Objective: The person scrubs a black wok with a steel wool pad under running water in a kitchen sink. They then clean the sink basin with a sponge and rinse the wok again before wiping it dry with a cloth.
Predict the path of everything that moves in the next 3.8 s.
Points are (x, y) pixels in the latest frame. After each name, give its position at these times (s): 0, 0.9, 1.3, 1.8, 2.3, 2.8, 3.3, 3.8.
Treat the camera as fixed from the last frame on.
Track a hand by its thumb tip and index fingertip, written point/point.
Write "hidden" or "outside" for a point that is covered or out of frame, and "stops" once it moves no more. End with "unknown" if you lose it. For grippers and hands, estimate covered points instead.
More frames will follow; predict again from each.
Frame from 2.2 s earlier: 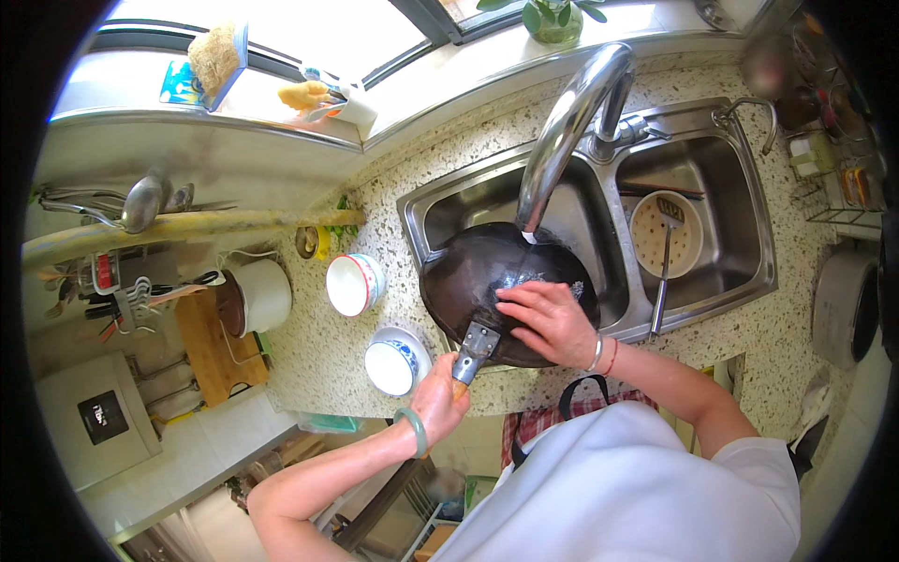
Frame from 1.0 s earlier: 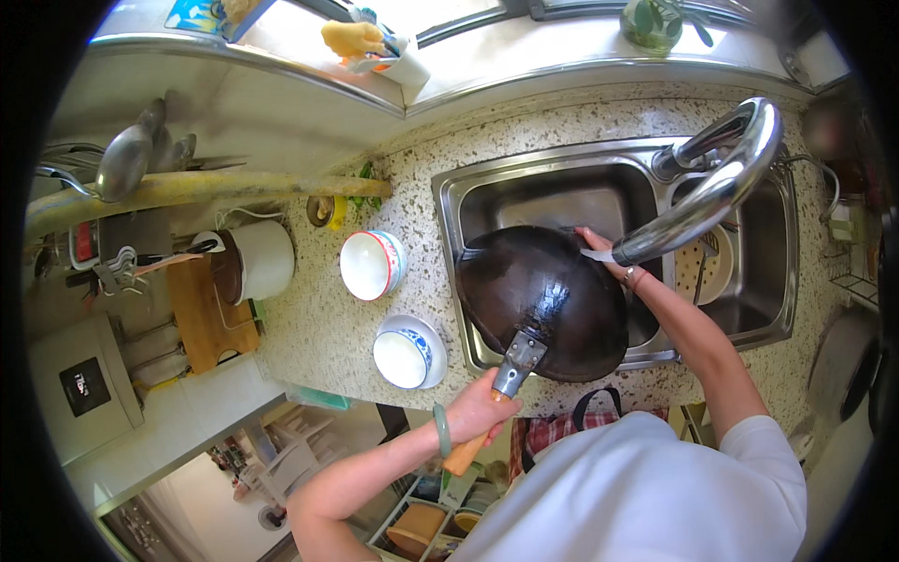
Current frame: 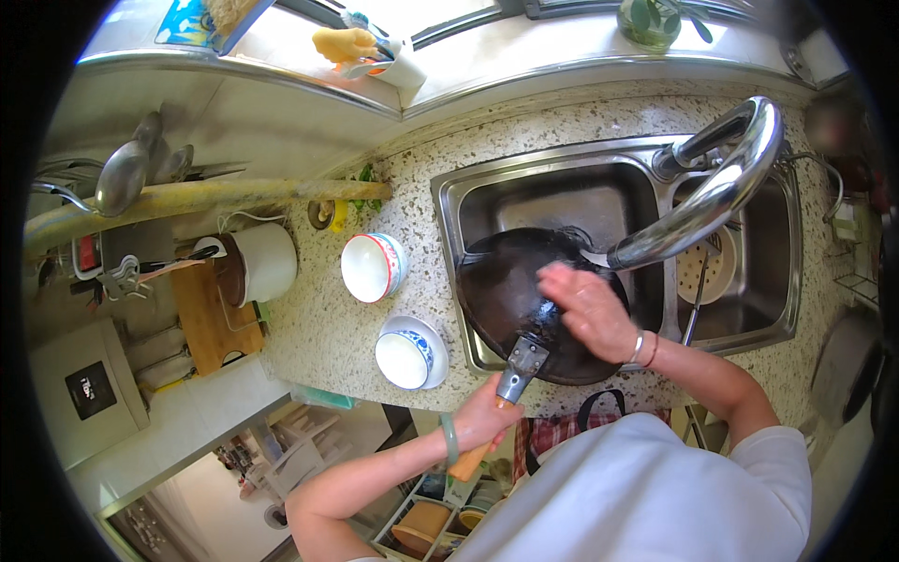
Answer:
black wok with wooden handle: (542, 305) (551, 303) (560, 298) (553, 312) (563, 310) (560, 317) (553, 315) (551, 314)
left hand: (526, 408)/(516, 394) (524, 406)/(513, 391) (526, 405)/(519, 388) (525, 412)/(518, 394) (537, 403)/(531, 384) (531, 407)/(526, 388) (538, 411)/(532, 392) (539, 412)/(532, 392)
right hand: (568, 316)/(547, 287) (541, 323)/(523, 295) (605, 245)/(595, 247) (542, 256)/(529, 243) (561, 337)/(555, 305) (597, 259)/(596, 239) (563, 331)/(561, 321) (556, 311)/(562, 308)

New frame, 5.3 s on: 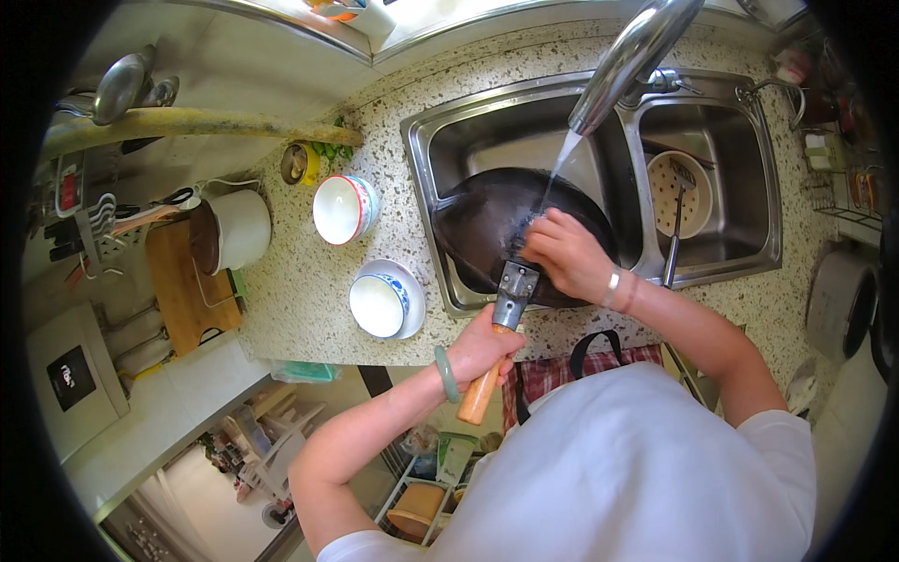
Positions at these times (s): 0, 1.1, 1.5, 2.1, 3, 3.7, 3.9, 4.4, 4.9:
black wok with wooden handle: (524, 239) (524, 240) (526, 241) (529, 238) (532, 236) (532, 238) (533, 238) (531, 239) (544, 231)
right hand: (529, 258)/(536, 255) (552, 263)/(557, 260) (552, 268)/(556, 265) (535, 224)/(542, 223) (536, 251)/(520, 227) (572, 223)/(566, 201) (510, 218)/(499, 199) (573, 237)/(567, 211) (533, 173)/(529, 178)

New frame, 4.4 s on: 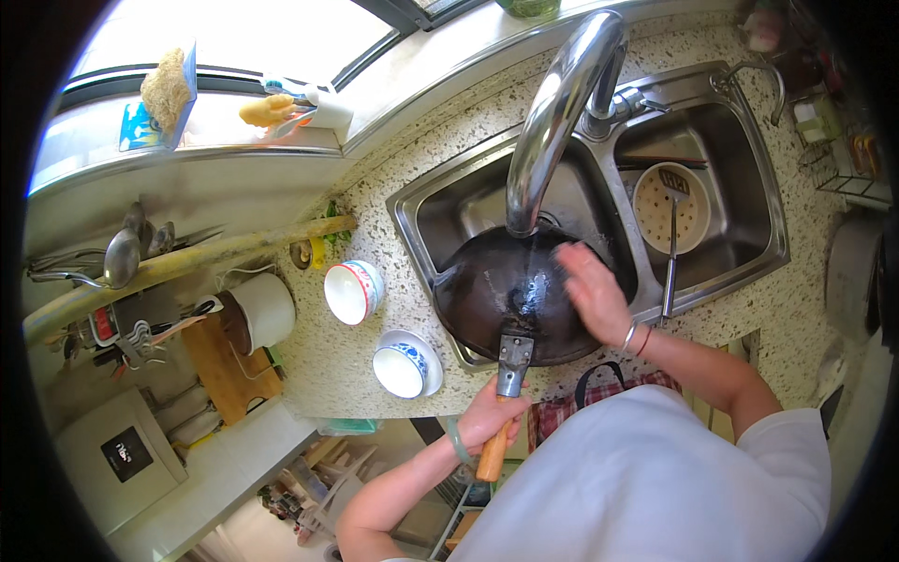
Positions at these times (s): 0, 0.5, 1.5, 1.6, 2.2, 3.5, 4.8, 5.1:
black wok with wooden handle: (524, 295) (535, 286) (521, 344) (515, 346) (431, 319) (487, 304) (472, 325) (475, 325)
off-white dishcloth: hidden hidden hidden hidden hidden (566, 201) (555, 281) (481, 304)
left hand: (533, 403)/(525, 387) (537, 395)/(531, 379) (458, 462)/(451, 471) (455, 467)/(449, 475) (435, 488)/(427, 479) (488, 433)/(479, 429) (470, 447)/(468, 440) (474, 444)/(468, 439)
right hand: (567, 283)/(558, 258) (527, 214)/(526, 217) (574, 227)/(567, 216) (571, 231)/(564, 222) (510, 265)/(485, 240) (550, 190)/(548, 177) (549, 306)/(557, 274) (482, 352)/(467, 334)

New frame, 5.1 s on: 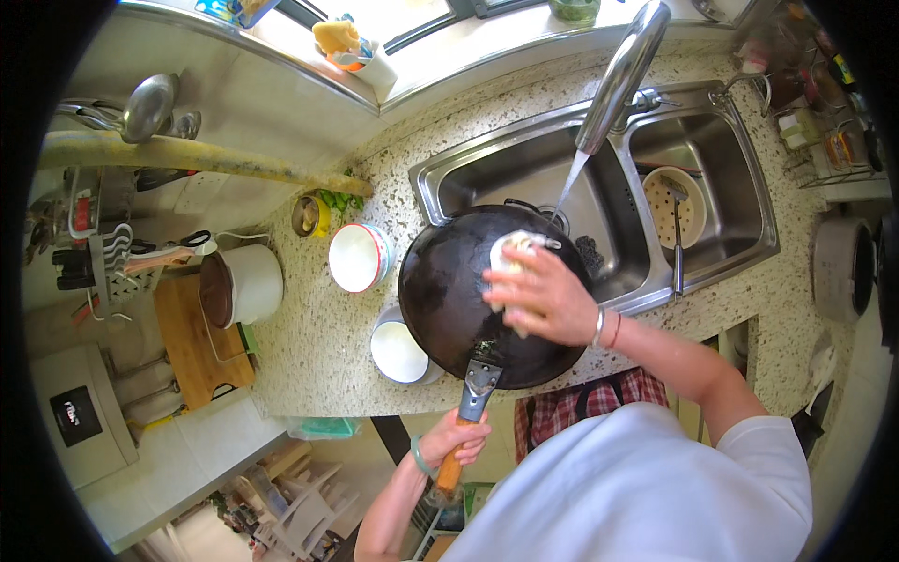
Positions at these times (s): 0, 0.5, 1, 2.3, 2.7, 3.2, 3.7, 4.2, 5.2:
black wok with wooden handle: (494, 296) (496, 296) (500, 297) (526, 305) (528, 309) (535, 314) (529, 335) (508, 346) (710, 440)
off-white dishcloth: (514, 261) (491, 266) (493, 207) (523, 289) (571, 307) (618, 287) (551, 301) (599, 314) (761, 387)
left hand: (490, 430)/(482, 426) (498, 428)/(487, 427) (500, 425)/(490, 422) (513, 432)/(502, 432) (513, 432)/(501, 435) (518, 434)/(507, 436) (516, 461)/(507, 456) (491, 503)/(478, 495) (574, 533)/(572, 523)
right hand: (511, 314)/(497, 293) (488, 333)/(470, 312) (483, 217)/(493, 211) (544, 316)/(535, 290) (570, 350)/(565, 323) (618, 303)/(613, 281) (554, 317)/(549, 307) (615, 281)/(587, 277) (772, 389)/(790, 363)

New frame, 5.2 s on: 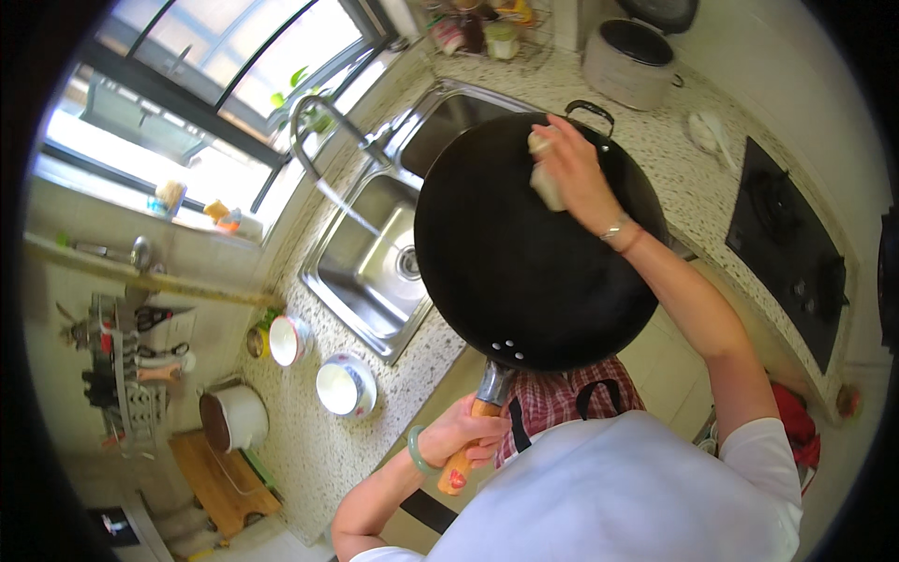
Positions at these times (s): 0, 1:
black wok with wooden handle: (539, 242) (788, 190)
off-white dishcloth: (545, 174) (753, 177)
left hand: (512, 427)/(502, 418) (766, 298)/(758, 291)
right hand: (552, 163)/(543, 136) (756, 189)/(751, 170)

